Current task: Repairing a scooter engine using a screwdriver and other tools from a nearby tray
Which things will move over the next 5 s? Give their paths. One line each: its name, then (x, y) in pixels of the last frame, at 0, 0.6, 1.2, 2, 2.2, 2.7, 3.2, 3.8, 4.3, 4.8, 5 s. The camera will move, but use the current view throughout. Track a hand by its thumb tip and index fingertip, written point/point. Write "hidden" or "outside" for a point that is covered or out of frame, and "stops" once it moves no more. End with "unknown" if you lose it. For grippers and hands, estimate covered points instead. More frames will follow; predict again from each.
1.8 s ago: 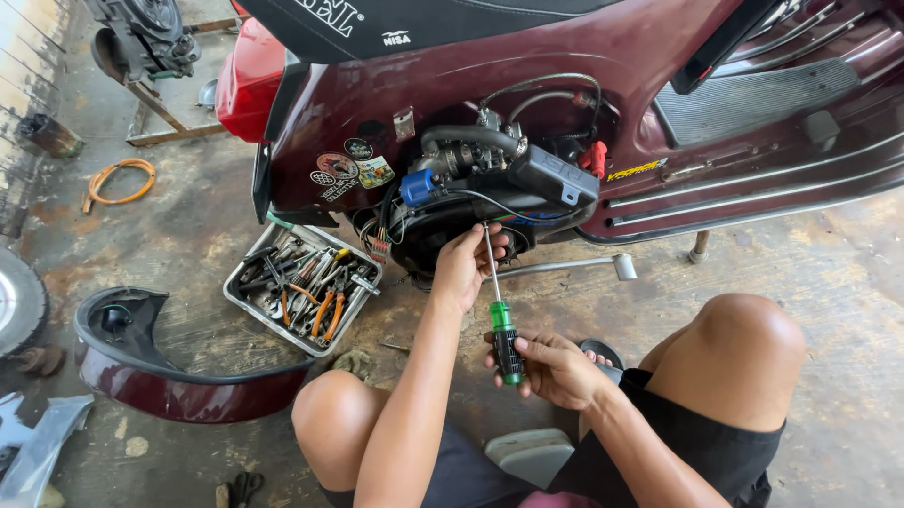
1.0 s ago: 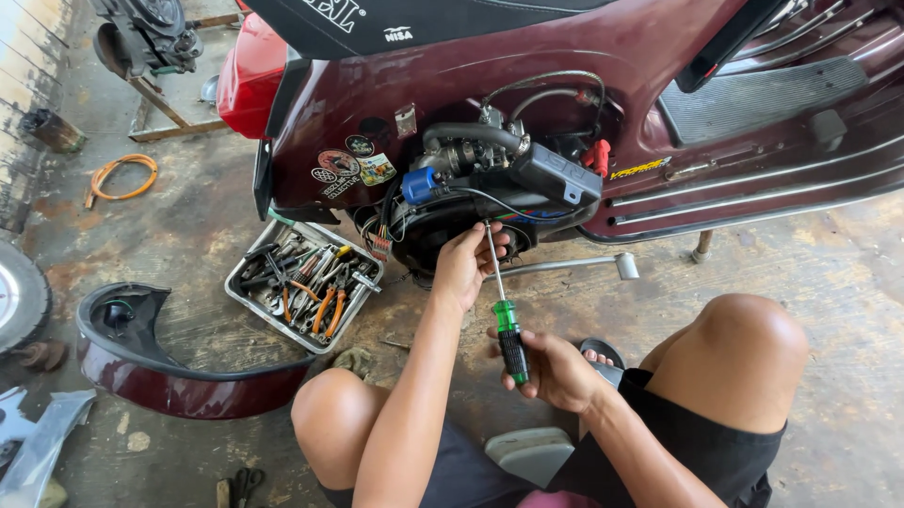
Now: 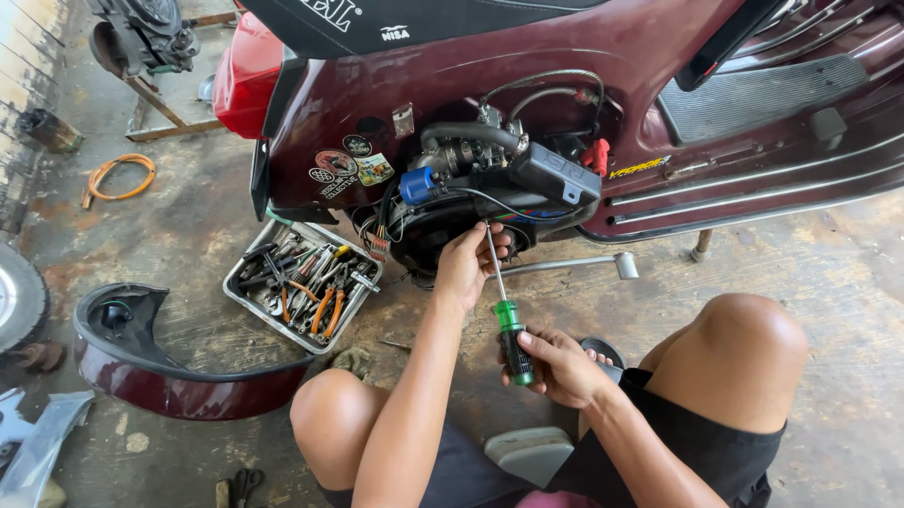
green and black handled screwdriver: (506, 310) (503, 312) (509, 312) (529, 317) (528, 317) (551, 335) (530, 328) (527, 309) stops
left hand: (483, 225)/(498, 225) (485, 223)/(504, 228) (486, 227)/(502, 227) (486, 226)/(502, 227) (485, 226)/(502, 226) (513, 304)/(531, 294) (530, 293)/(537, 304) (530, 285)/(531, 291) (531, 287)/(530, 291) (519, 282)/(519, 284) (522, 283)/(521, 285)
right hand: (525, 332)/(510, 343) (521, 328)/(508, 334) (534, 332)/(513, 334) (548, 345)/(528, 338) (545, 346)/(526, 339) (570, 370)/(559, 347) (522, 338)/(522, 351) (527, 317)/(518, 331) (528, 316)/(516, 328) stops

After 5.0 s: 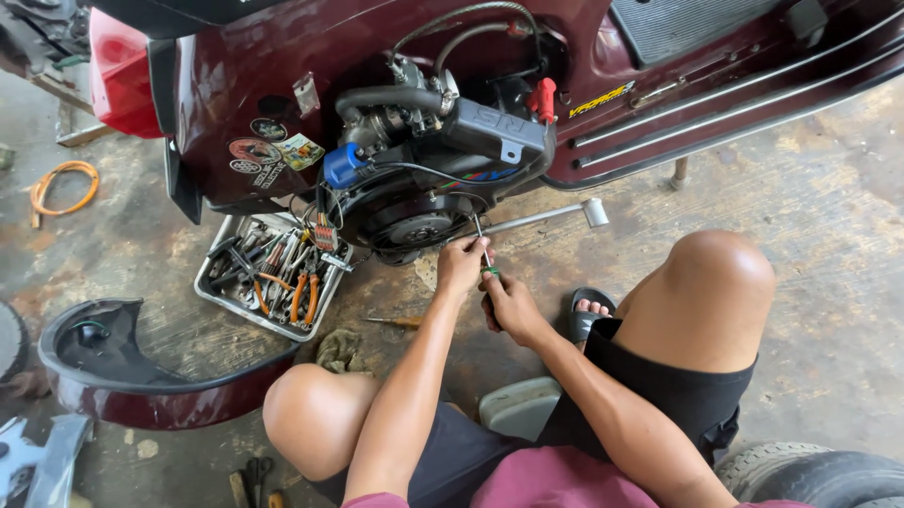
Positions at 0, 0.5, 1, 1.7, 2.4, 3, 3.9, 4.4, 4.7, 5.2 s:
left hand: (486, 242)/(487, 243) (490, 246)/(482, 248) (489, 243)/(483, 246) (488, 238)/(489, 241) (484, 239)/(490, 241) (510, 258)/(499, 261) (492, 240)/(491, 246) (485, 236)/(489, 239) (482, 235)/(489, 236) (496, 242)/(489, 249)
right hand: (489, 272)/(480, 290) (493, 277)/(488, 295) (505, 295)/(499, 304) (492, 294)/(503, 294) (494, 280)/(490, 294) (488, 281)/(498, 281) (495, 282)/(492, 293) (497, 279)/(490, 292) (508, 272)/(495, 294) (503, 273)/(501, 291)

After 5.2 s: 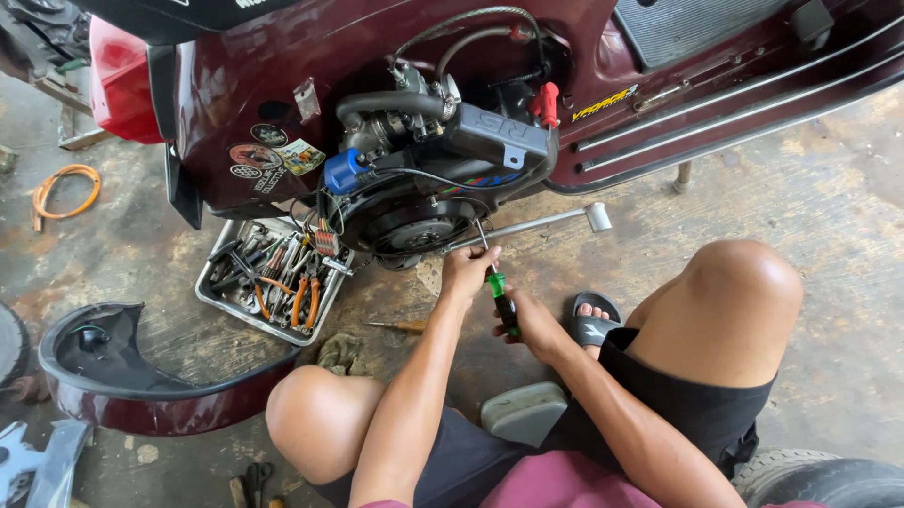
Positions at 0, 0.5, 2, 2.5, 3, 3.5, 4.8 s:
right hand: (505, 282)/(503, 299) (509, 283)/(502, 305) (498, 296)/(496, 308) (490, 313)/(509, 305) stops

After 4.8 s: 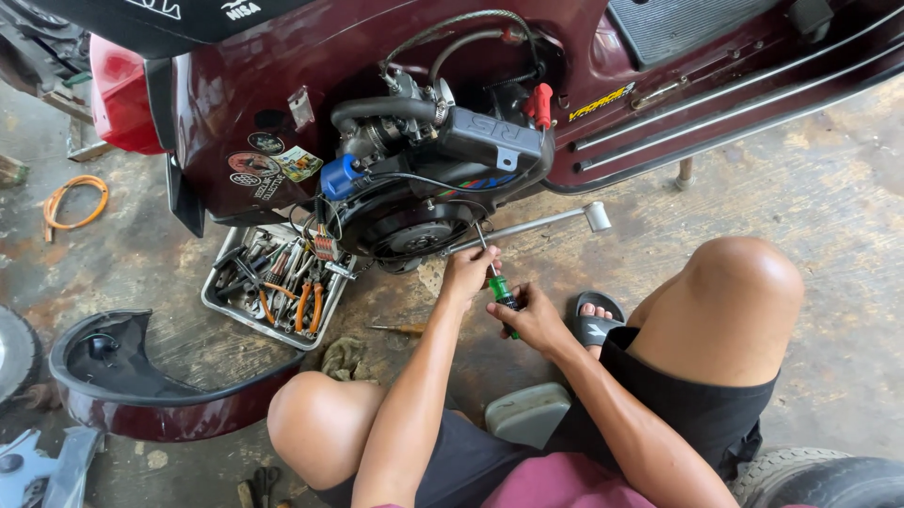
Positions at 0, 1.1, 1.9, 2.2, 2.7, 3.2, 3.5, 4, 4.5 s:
left hand: (493, 249)/(498, 253) (491, 251)/(494, 250) (483, 250)/(492, 249) (493, 252)/(494, 255) (486, 251)/(489, 253) (494, 249)/(494, 254) (494, 254)/(492, 257) (485, 251)/(495, 250) (513, 282)/(507, 271)
right hand: (492, 307)/(509, 300) (493, 298)/(500, 304) (492, 311)/(502, 315) (505, 294)/(499, 312) (500, 297)/(498, 310) (489, 299)/(503, 298) (510, 293)/(498, 309) (499, 298)/(497, 311) (494, 307)/(502, 306)

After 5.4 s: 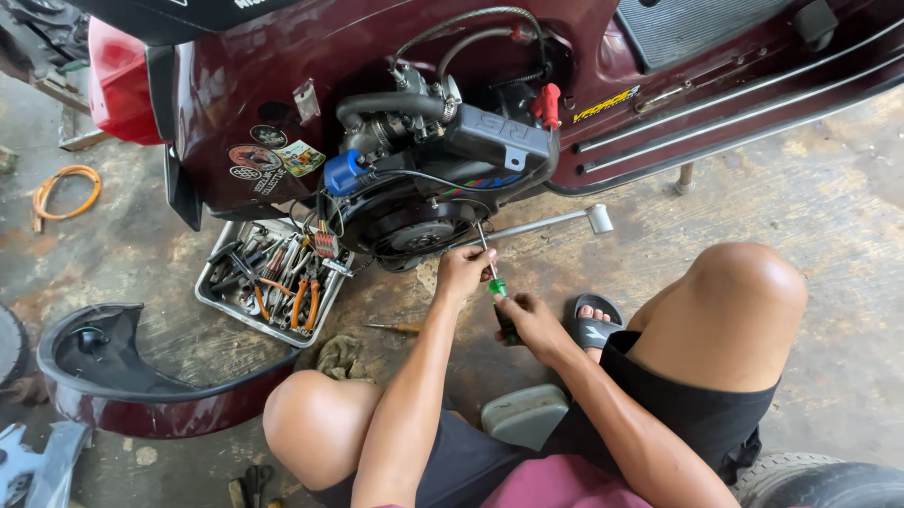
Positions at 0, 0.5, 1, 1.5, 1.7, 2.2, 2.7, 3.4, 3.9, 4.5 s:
right hand: (497, 295)/(508, 302) (507, 294)/(502, 306) (490, 311)/(506, 313) (489, 320)/(509, 303) (495, 318)/(505, 305) (492, 314)/(511, 303) (497, 294)/(506, 302) (490, 308)/(513, 296) (501, 306)/(499, 306) (489, 308)/(500, 307)

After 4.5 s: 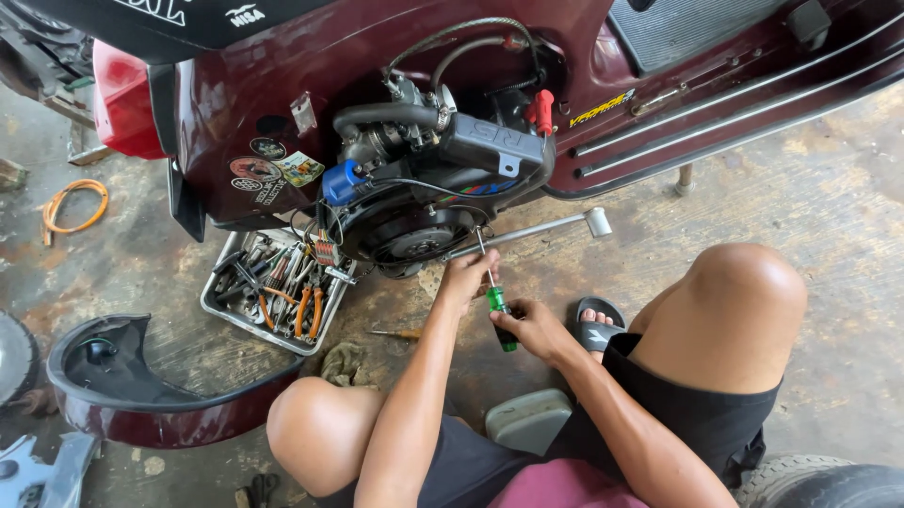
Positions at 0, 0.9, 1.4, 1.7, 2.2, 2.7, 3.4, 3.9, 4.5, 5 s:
left hand: (491, 252)/(493, 257) (494, 258)/(488, 263) (491, 257)/(488, 260) (492, 255)/(491, 258) (484, 257)/(490, 256) (486, 255)/(492, 255) (483, 256)/(491, 254) (485, 255)/(491, 253) (483, 255)/(492, 254) (483, 255)/(470, 246)
right hand: (490, 315)/(500, 314) (492, 314)/(508, 306) (506, 296)/(505, 305) (494, 305)/(506, 311) (502, 312)/(502, 318) (491, 327)/(507, 312) (492, 326)/(507, 313) (491, 320)/(504, 314) (490, 321)/(502, 308) (489, 313)/(500, 294)

